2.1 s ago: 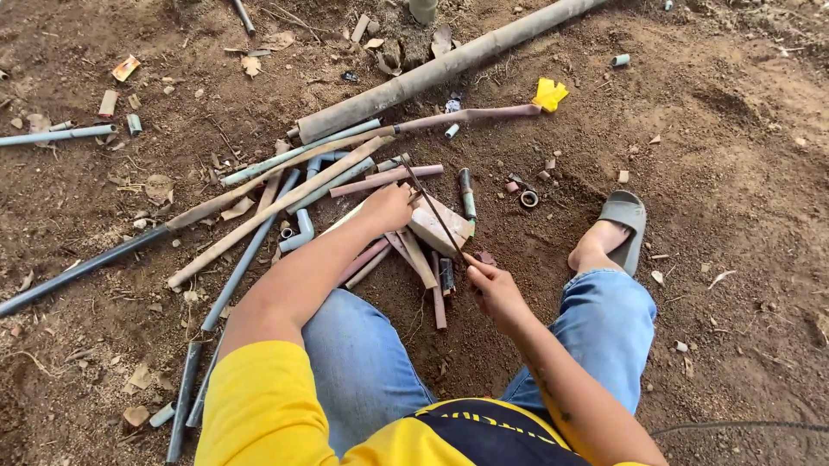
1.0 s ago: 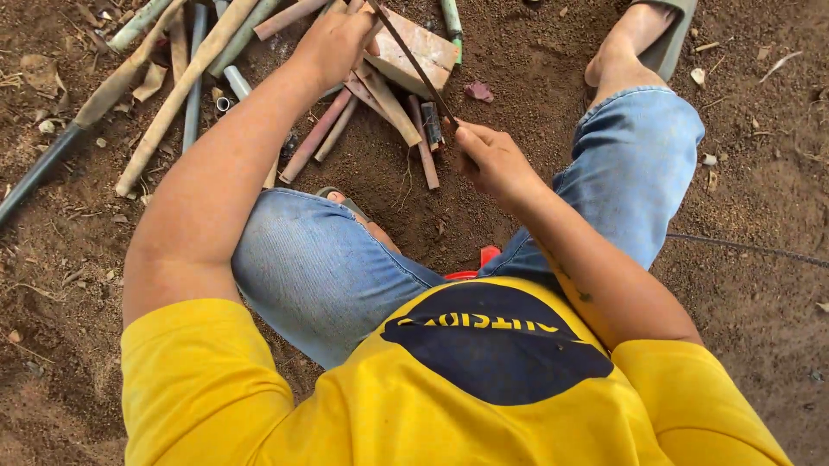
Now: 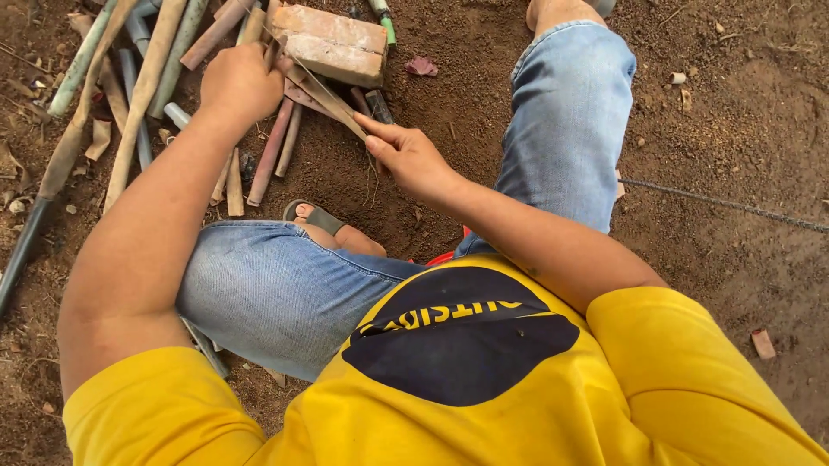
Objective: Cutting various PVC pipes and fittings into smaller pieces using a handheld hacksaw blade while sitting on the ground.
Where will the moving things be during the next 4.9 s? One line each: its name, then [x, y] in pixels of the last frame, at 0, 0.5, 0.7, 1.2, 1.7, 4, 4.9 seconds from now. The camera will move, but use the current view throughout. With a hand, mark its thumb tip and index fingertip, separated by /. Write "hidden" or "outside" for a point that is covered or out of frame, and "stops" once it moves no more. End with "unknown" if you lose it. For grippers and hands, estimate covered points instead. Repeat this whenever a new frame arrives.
hacksaw blade with black handle: [315, 80] [308, 67] [297, 73] [312, 78] [320, 77] [366, 45] [377, 53]
dusty pinkish-brown PVC pipe: [266, 67] [259, 63] [248, 68] [239, 63] [265, 68] [191, 120] [314, 117]
left hand: [280, 59]/[260, 67] [275, 62]/[259, 80] [266, 63]/[254, 84] [266, 54]/[257, 57] [275, 64]/[271, 62] [158, 5]/[226, 49] [332, 106]/[318, 91]
right hand: [368, 143]/[353, 117] [370, 128]/[353, 107] [367, 140]/[351, 118] [386, 137]/[371, 114] [395, 144]/[381, 118] [400, 101]/[407, 66] [397, 103]/[393, 71]

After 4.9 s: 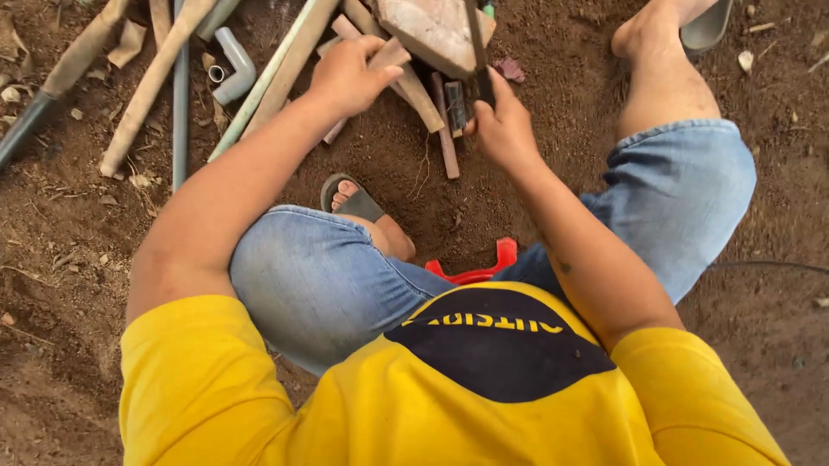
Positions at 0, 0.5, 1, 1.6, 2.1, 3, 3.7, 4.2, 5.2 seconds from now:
hacksaw blade with black handle: [475, 36] [416, 44] [392, 42] [374, 41] [391, 8] [431, 11] outside [426, 22] [418, 3]
dusty pinkish-brown PVC pipe: [369, 78] [374, 68] [331, 100] [290, 50] [333, 23] [417, 46] [395, 34] [379, 35] [369, 39]
left hand: [395, 73]/[382, 48] [380, 70]/[376, 74] [356, 29]/[349, 40] [328, 3]/[317, 17] [366, 31]/[339, 37] [426, 62]/[408, 64] [413, 12]/[400, 57] [398, 5]/[404, 57] [406, 18]/[390, 41]
right hand: [478, 102]/[482, 61] [456, 136]/[454, 86] [457, 159]/[450, 104] [454, 169]/[439, 109] [469, 160]/[446, 86] [499, 148]/[486, 82] [523, 149]/[521, 81] [519, 162]/[502, 107] [507, 149]/[489, 88]

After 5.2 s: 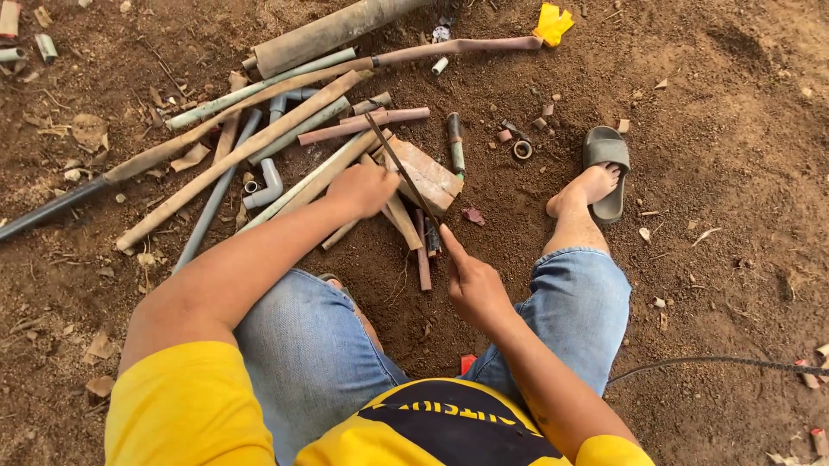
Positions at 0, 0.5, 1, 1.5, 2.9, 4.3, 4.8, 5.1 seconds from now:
hacksaw blade with black handle: [403, 172] [406, 169] [409, 172] [404, 170] [409, 132] [413, 151] [436, 137] [416, 150]
dusty pinkish-brown PVC pipe: [367, 192] [367, 215] [365, 199] [345, 215] [351, 201] [345, 196] [365, 191] [342, 180]
left hand: [393, 182]/[379, 196] [402, 188]/[393, 201] [399, 182]/[389, 194] [390, 168]/[381, 180] [392, 135]/[403, 159] [398, 139]/[392, 164] [422, 153]/[407, 150] [401, 144]/[385, 147]
right hand: [456, 267]/[444, 225] [449, 263]/[440, 219] [450, 262]/[439, 216] [446, 267]/[441, 218] [468, 248]/[463, 205] [473, 250]/[458, 208] [492, 221]/[455, 168] [467, 231]/[447, 184]

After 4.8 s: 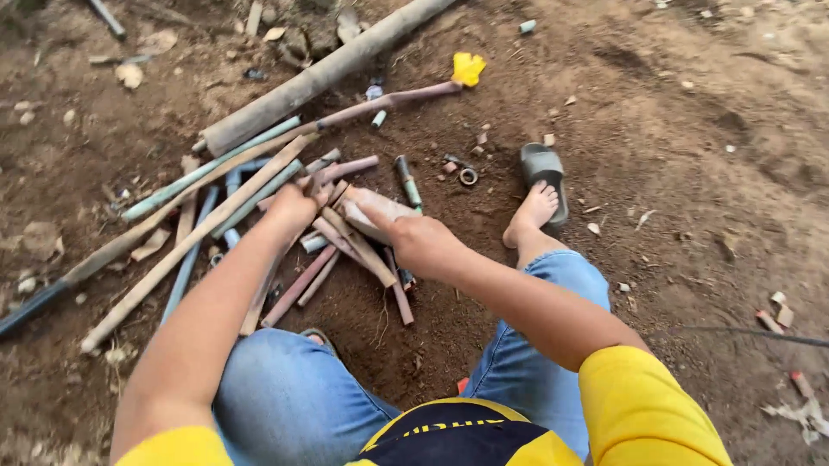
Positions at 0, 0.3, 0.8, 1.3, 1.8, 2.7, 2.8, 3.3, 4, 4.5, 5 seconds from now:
hacksaw blade with black handle: [332, 179] [319, 194] [295, 197] [295, 206] [289, 208] [290, 205] [290, 202] [286, 205] [297, 199] [292, 200] [289, 194]
dusty pinkish-brown PVC pipe: [285, 246] [259, 242] [271, 251] [287, 245] [264, 273] [262, 286] [267, 286] [253, 285] [256, 282] [245, 277] [247, 278]
left hand: [330, 197]/[317, 198] [308, 193]/[294, 200] [310, 227]/[305, 224] [315, 237]/[303, 248] [307, 234]/[299, 247] [307, 228]/[304, 241] [308, 226]/[305, 239] [289, 223]/[274, 196] [303, 222]/[299, 229] [306, 214]/[287, 218] [297, 209]/[283, 226]
right hand: [406, 239]/[357, 201] [388, 254]/[356, 217] [387, 268]/[353, 230] [374, 268]/[343, 234] [376, 267]/[345, 232] stops

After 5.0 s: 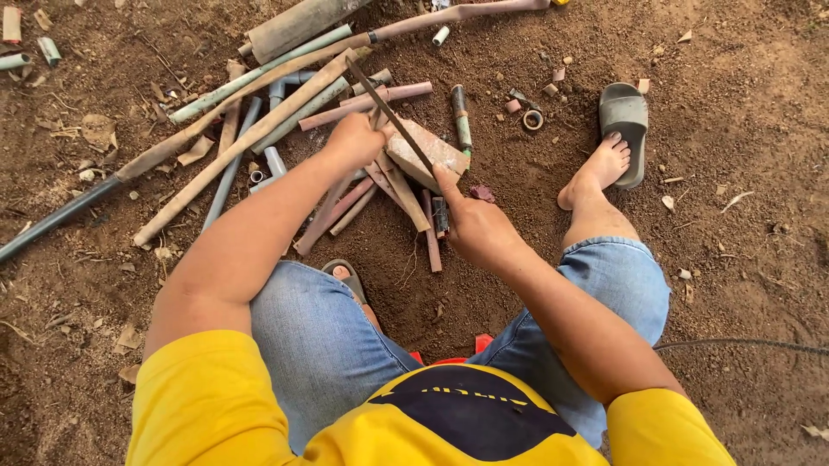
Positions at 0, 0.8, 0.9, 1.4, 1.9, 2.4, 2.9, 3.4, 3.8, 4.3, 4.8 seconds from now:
dusty pinkish-brown PVC pipe: [335, 192] [337, 189] [334, 188] [328, 186] [340, 183] [394, 148] [376, 168] [379, 167] [373, 192] [348, 194] [356, 184]
left hand: [395, 131]/[378, 145] [399, 140]/[387, 145] [391, 132]/[378, 136] [391, 129]/[375, 138] [400, 140]/[386, 151] [410, 170]/[400, 171] [408, 162]/[395, 163] [411, 171]/[396, 170] [416, 178]/[398, 176] [405, 164]/[387, 164] [408, 165]/[391, 165]

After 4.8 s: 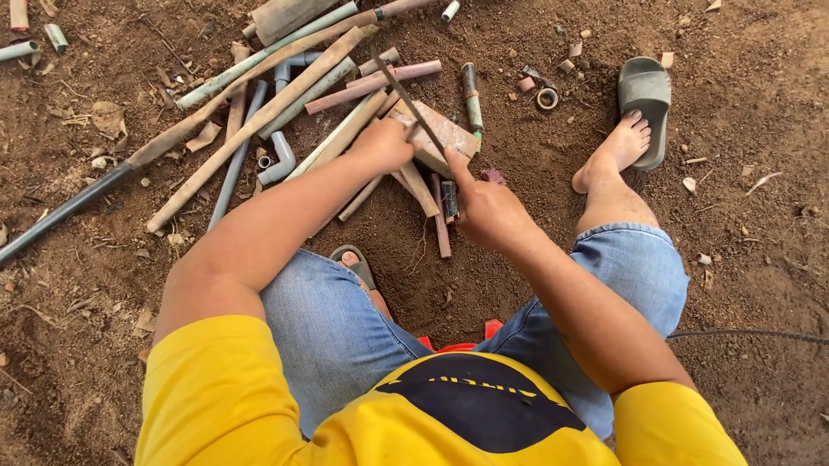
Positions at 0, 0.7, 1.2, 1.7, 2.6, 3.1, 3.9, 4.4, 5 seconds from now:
hacksaw blade with black handle: [409, 105] [406, 109] [416, 105] [410, 105] [406, 109] [405, 117] [453, 128] [476, 165] [478, 172]
dusty pinkish-brown PVC pipe: [369, 171] [365, 174] [372, 183] [354, 179] [353, 150] [351, 151] [364, 127] [384, 148] [371, 152]
left hand: [422, 151]/[405, 150] [419, 146]/[400, 150] [429, 158]/[414, 158] [424, 131]/[402, 137] [389, 127]/[377, 128] [380, 130]/[373, 125] [389, 118]/[382, 122] [399, 150]/[398, 146] [405, 158]/[396, 152]
right hand: [472, 199]/[453, 145] [469, 204]/[447, 151] [473, 200]/[456, 151] [473, 203]/[454, 152] [474, 204]/[454, 154] [474, 206]/[451, 158] [524, 212]/[518, 180] [566, 243]/[540, 206] [577, 251]/[542, 211]

